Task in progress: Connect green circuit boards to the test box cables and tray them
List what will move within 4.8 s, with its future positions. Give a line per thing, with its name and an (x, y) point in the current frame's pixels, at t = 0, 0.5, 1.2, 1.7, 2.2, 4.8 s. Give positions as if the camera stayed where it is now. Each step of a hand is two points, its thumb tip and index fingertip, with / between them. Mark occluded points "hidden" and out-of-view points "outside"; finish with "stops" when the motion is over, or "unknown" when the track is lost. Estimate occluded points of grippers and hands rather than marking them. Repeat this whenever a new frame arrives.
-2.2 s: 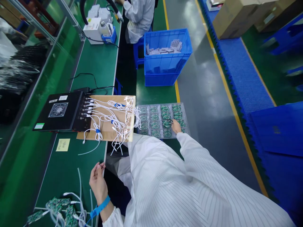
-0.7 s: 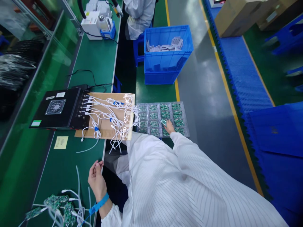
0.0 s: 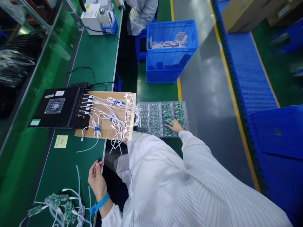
green circuit board: (169, 122) (168, 125) (160, 107) (154, 111) (154, 111) hidden
right hand: (168, 125)/(170, 122) (166, 127)/(168, 123) (156, 108)/(158, 107) (152, 114)/(154, 109) (152, 115)/(153, 112) unknown

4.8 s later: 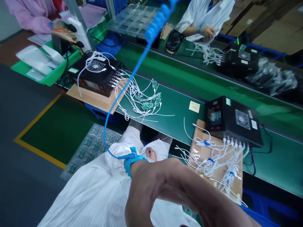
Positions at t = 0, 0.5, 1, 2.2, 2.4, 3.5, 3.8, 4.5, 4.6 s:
green circuit board: hidden hidden hidden hidden hidden (152, 99) (155, 101) (159, 101) (159, 101)
thin translucent tube: hidden hidden hidden hidden hidden (171, 115) (171, 112) (165, 101) (170, 105)

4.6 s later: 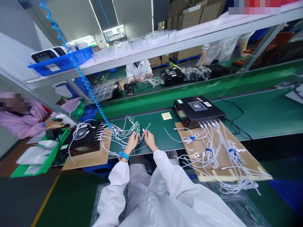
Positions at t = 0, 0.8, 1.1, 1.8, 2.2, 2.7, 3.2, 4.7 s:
green circuit board: (136, 131) (127, 128) (130, 127) (131, 127) stops
thin translucent tube: (147, 128) (152, 133) (150, 135) stops
left hand: (139, 134)/(139, 135) (132, 128)/(129, 127) (135, 126)/(132, 127) (137, 126)/(134, 127) (137, 126)/(134, 127) (137, 127)/(134, 127) (139, 128)/(136, 128) (135, 126)/(132, 125)
right hand: (144, 131)/(143, 132) (151, 132)/(145, 132) (142, 135)/(142, 136) (140, 136)/(140, 138) (141, 135)/(141, 137) (140, 137)/(140, 138) (141, 136)/(141, 138) (143, 135)/(140, 136)

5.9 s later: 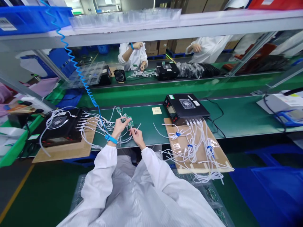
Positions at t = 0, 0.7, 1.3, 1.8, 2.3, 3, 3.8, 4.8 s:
green circuit board: (124, 119) (126, 119) (127, 120) (120, 122) (118, 124) (119, 125) (118, 126) (122, 124)
left hand: (131, 118)/(128, 123) (133, 118)/(130, 116) (132, 119)/(133, 119) (126, 119)/(127, 119) (125, 121)/(126, 121) (124, 121)/(125, 121) (125, 121)/(126, 122) (127, 121)/(128, 121)
right hand: (131, 128)/(128, 132) (129, 128)/(130, 129) (130, 129)/(131, 126) (128, 125)/(130, 120) (126, 124)/(126, 121) (126, 125)/(125, 121) (128, 125)/(126, 122) (129, 123)/(131, 118)

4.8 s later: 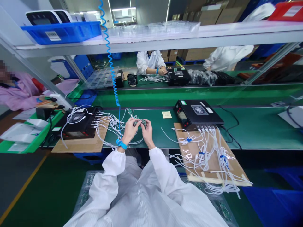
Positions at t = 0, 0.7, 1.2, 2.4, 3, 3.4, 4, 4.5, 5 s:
green circuit board: (135, 124) (141, 134) hidden (110, 138) (114, 129) (113, 130) (114, 131) stops
white test cable: hidden (142, 125) (144, 132) stops
left hand: (140, 121)/(140, 122) (143, 133)/(144, 135) (124, 147)/(125, 143) (117, 138)/(117, 135) (109, 122)/(114, 124) (109, 122)/(113, 125) (111, 123)/(113, 125) stops
right hand: (142, 123)/(143, 119) (146, 119)/(145, 117) (145, 120)/(145, 118) (123, 138)/(122, 142) (120, 141)/(119, 145) (119, 141)/(119, 146) (119, 142)/(121, 147) stops

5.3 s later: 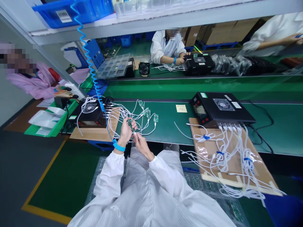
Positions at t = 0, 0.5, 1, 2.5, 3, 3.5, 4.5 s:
green circuit board: (131, 124) (130, 125) (136, 124) (146, 124) (143, 125) (141, 124) (139, 124)
white test cable: (135, 133) (135, 133) (138, 132) (139, 125) (137, 121) stops
left hand: (128, 115)/(131, 120) (129, 118)/(130, 121) (131, 113)/(137, 120) (136, 125)/(136, 122) stops
right hand: (134, 134)/(132, 138) (134, 135)/(133, 139) (136, 131)/(135, 128) (142, 124)/(141, 122) (140, 126)/(140, 118) (139, 126)/(138, 118) (138, 127)/(137, 119)

